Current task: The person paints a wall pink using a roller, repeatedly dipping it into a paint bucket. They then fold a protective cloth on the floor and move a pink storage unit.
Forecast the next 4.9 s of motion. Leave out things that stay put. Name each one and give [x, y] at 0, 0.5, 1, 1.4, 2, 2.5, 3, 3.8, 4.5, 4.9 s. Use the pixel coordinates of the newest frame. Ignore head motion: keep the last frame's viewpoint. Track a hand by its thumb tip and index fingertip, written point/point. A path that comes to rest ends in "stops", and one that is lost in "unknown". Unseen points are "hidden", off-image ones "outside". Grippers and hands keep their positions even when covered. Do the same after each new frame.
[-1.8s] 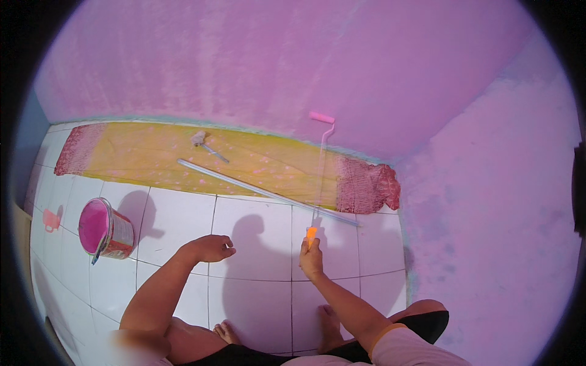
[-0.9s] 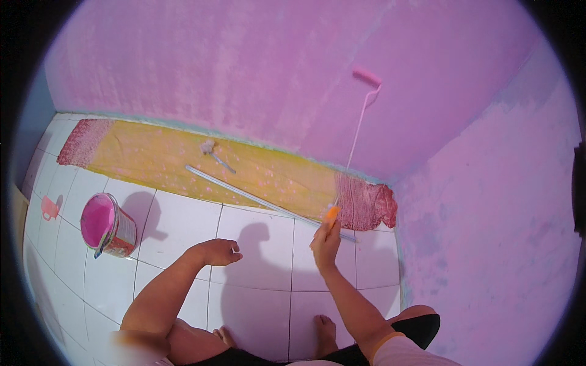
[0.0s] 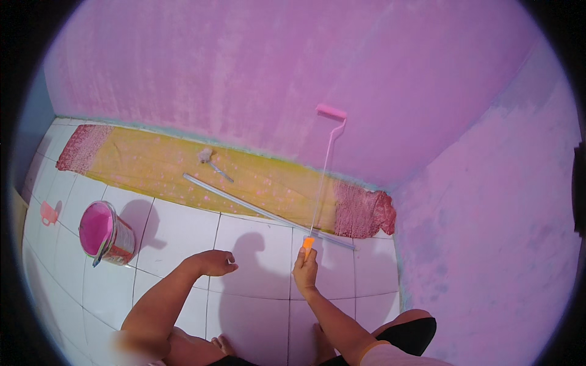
pink paint roller with orange handle: [321, 183] [361, 93] [310, 166] [302, 199] [296, 202] [302, 191] [310, 181] [293, 189] [380, 76] [328, 151]
right hand: [301, 248]/[306, 249] [326, 166]/[328, 168] [287, 232]/[292, 235] [284, 258]/[287, 262] [278, 257]/[282, 264] [284, 253]/[288, 258] [289, 247]/[291, 251] [279, 251]/[284, 255] [342, 155]/[340, 161] [303, 216]/[305, 219]

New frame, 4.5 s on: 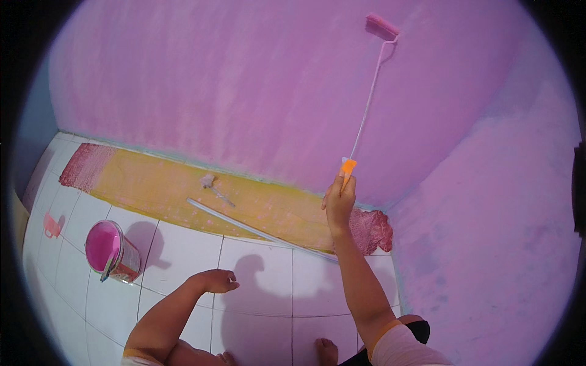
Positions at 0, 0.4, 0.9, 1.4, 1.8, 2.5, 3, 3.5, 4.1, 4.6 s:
pink paint roller with orange handle: [369, 102] [324, 175] [378, 91] [374, 119] [348, 148] [287, 177] [268, 197] [250, 215] [232, 230] [266, 200]
left hand: [239, 287]/[233, 281] [239, 286]/[233, 281] [237, 283]/[231, 279] [233, 279]/[228, 273] [232, 279]/[226, 270] [261, 299]/[251, 284] [279, 356]/[269, 342] [260, 335]/[246, 330] [242, 334]/[238, 333] outside
right hand: [336, 179]/[334, 185] [302, 237]/[305, 240] [349, 160]/[346, 168] [348, 191]/[347, 198] [354, 241]/[360, 238] [336, 265]/[340, 257] [335, 275]/[339, 271] [329, 274]/[333, 267] [347, 306]/[351, 294] [425, 331]/[419, 313]

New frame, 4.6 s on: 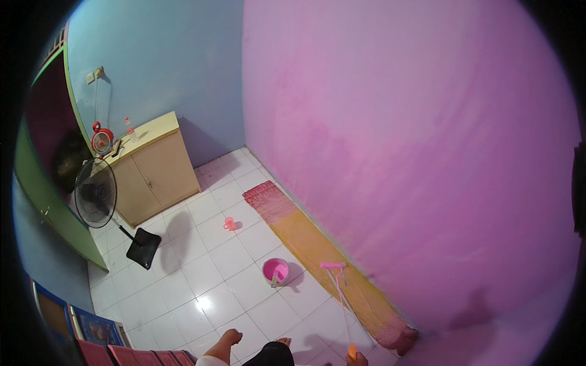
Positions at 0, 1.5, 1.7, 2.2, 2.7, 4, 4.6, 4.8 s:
pink paint roller with orange handle: [343, 308] [297, 319] [281, 293] [258, 268] [248, 257] [254, 279] [277, 318] [287, 325]
left hand: [243, 334]/[238, 339] [206, 277]/[200, 280] [204, 266]/[198, 269] [208, 261]/[202, 263] [188, 271]/[184, 274] [178, 276]/[176, 277] [199, 269]/[198, 271] [207, 270]/[206, 271]
right hand: [344, 355]/[350, 355] [258, 345]/[251, 352] [242, 323]/[232, 330] [228, 304]/[219, 312] [220, 294]/[212, 302] [219, 306]/[217, 313] [235, 329]/[231, 332] [249, 336]/[241, 339]

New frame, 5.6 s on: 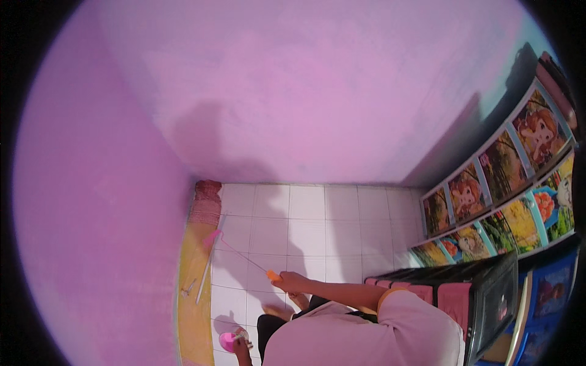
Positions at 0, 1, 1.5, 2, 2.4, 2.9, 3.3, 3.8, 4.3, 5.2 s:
pink paint roller with orange handle: [243, 256] [204, 243] [201, 253] [199, 259] [203, 254] [200, 243] [210, 249] [224, 261] [221, 279] [239, 328]
yellow cloth with red patterned ends: [194, 293] [194, 293] [194, 293] [194, 293] [194, 293] [194, 293] [194, 293] [194, 293] [194, 293] [195, 280]
left hand: [241, 336]/[243, 337] [220, 252]/[233, 252] [195, 253]/[204, 250] [197, 254]/[206, 253] [201, 250]/[211, 248] [203, 240]/[214, 238] [216, 241]/[228, 240] [230, 254]/[239, 251] [235, 263]/[240, 263] [244, 313]/[246, 311]
right hand: [268, 283]/[281, 286] [216, 261]/[224, 245] [226, 209]/[230, 207] [242, 189]/[245, 188] [242, 175]/[245, 174] [252, 195]/[253, 196] [267, 192]/[270, 195] [267, 199]/[271, 201] [238, 196]/[232, 194] [220, 188]/[218, 184]

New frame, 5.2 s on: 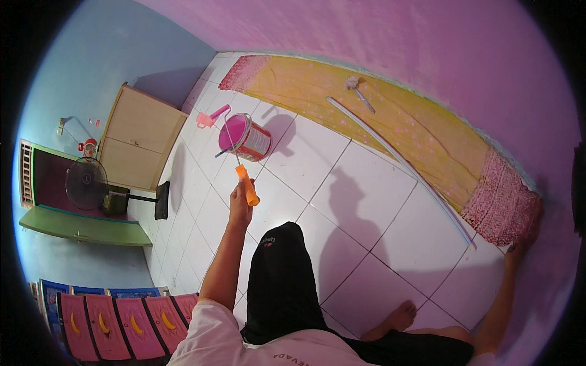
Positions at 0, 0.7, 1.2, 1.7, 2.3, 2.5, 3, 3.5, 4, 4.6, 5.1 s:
pink paint roller with orange handle: [235, 154] [242, 169] [237, 166] [237, 166] [237, 166] [237, 166] [237, 166] [237, 166] [237, 166] hidden hidden
yellow cloth with red patterned ends: [385, 114] [386, 116] [399, 121] [404, 122] [429, 136] [428, 135] [425, 128] [418, 118] [406, 120] [420, 112] [404, 85]
long silver pole: [403, 161] [403, 161] [403, 161] [421, 164] [427, 171] [427, 171] [422, 172] [411, 177] [403, 180] [418, 159] [403, 130]
small hammer with wrapped head: [361, 94] [361, 94] [361, 94] [361, 94] [361, 94] [361, 94] [387, 91] [393, 88] [379, 94] [391, 85] [381, 64]
left hand: [240, 178]/[253, 181] [243, 196]/[260, 198] [271, 156]/[276, 150] [401, 155]/[397, 143] [475, 234]/[485, 219] [475, 236]/[484, 220] [472, 241]/[477, 230] [458, 158]/[448, 140] [451, 149]/[436, 121] [461, 146]/[450, 118] [429, 127]/[421, 105]
right hand: [512, 239]/[519, 239] [519, 250]/[522, 241] [510, 270]/[510, 268] [505, 282]/[506, 282] [498, 285]/[502, 276] [497, 290]/[501, 282] [499, 297]/[504, 287] [514, 257]/[523, 245] [497, 261]/[512, 249] [481, 217]/[490, 221] [497, 236]/[509, 231]

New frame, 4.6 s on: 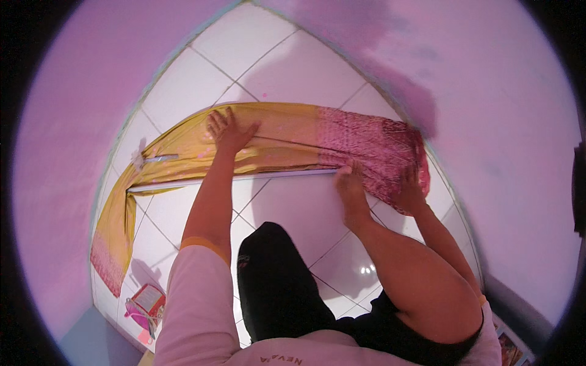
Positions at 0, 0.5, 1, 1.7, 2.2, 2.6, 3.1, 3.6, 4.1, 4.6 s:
yellow cloth with red patterned ends: [197, 146] [162, 139] [169, 128] [175, 118] [210, 121] [221, 125] [254, 132] [244, 136] [225, 158] [225, 163]
long silver pole: [235, 177] [202, 162] [206, 166] [187, 154] [225, 166] [229, 171] [271, 184] [284, 184] [288, 216] [285, 227]
small hammer with wrapped head: [153, 159] [127, 149] [141, 144] [135, 117] [173, 108] [173, 111] [230, 117] [249, 131] [254, 163] [251, 160]
left hand: [259, 125]/[227, 108] [216, 137]/[192, 121] [217, 111]/[198, 94] [204, 101]/[198, 78] [268, 135]/[263, 105] [224, 118]/[216, 95] [286, 152]/[285, 123] [142, 141]/[137, 136] [143, 132]/[133, 123] [163, 114]/[151, 102]
right hand: [333, 174]/[344, 160] [362, 178]/[370, 158] [356, 177]/[364, 158] [319, 194]/[334, 177] [373, 231]/[386, 218] [355, 200]/[373, 193] [388, 228]/[401, 225] [306, 204]/[310, 189] [305, 233]/[302, 220] [331, 185]/[343, 172]

